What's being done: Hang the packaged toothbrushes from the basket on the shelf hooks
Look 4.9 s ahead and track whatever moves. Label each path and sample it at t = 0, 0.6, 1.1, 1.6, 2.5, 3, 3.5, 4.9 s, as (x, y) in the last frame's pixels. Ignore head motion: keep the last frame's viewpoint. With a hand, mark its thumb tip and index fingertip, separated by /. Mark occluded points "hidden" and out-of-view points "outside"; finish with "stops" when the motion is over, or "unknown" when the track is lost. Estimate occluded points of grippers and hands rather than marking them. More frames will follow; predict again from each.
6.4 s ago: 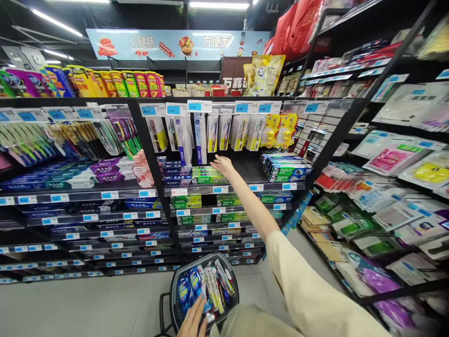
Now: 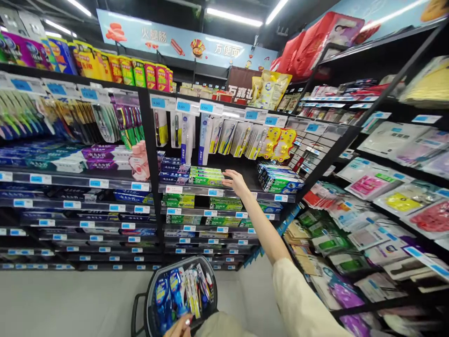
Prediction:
yellow and white toothbrush pack: hidden hidden hidden (193, 289) (178, 276) (193, 259) (247, 249) (283, 154)
right hand: (226, 172)/(226, 170) (203, 299)/(202, 291) (208, 309)/(207, 310) (191, 298)/(194, 298) (181, 290)/(178, 289) (194, 272)/(185, 265) (243, 258)/(243, 258) (286, 163)/(282, 158)

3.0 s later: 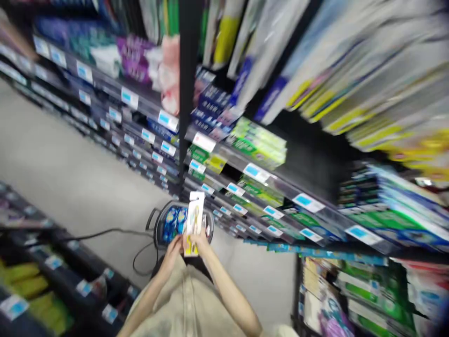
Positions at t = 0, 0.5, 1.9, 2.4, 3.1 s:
yellow and white toothbrush pack: (194, 223) (258, 258) outside outside (405, 97)
left hand: (183, 239)/(185, 238) (249, 278)/(242, 256) (230, 263)/(220, 252) (228, 261)/(219, 253) (220, 261)/(212, 252)
right hand: (188, 239)/(183, 224) (247, 266)/(247, 263) outside outside (396, 109)/(365, 116)

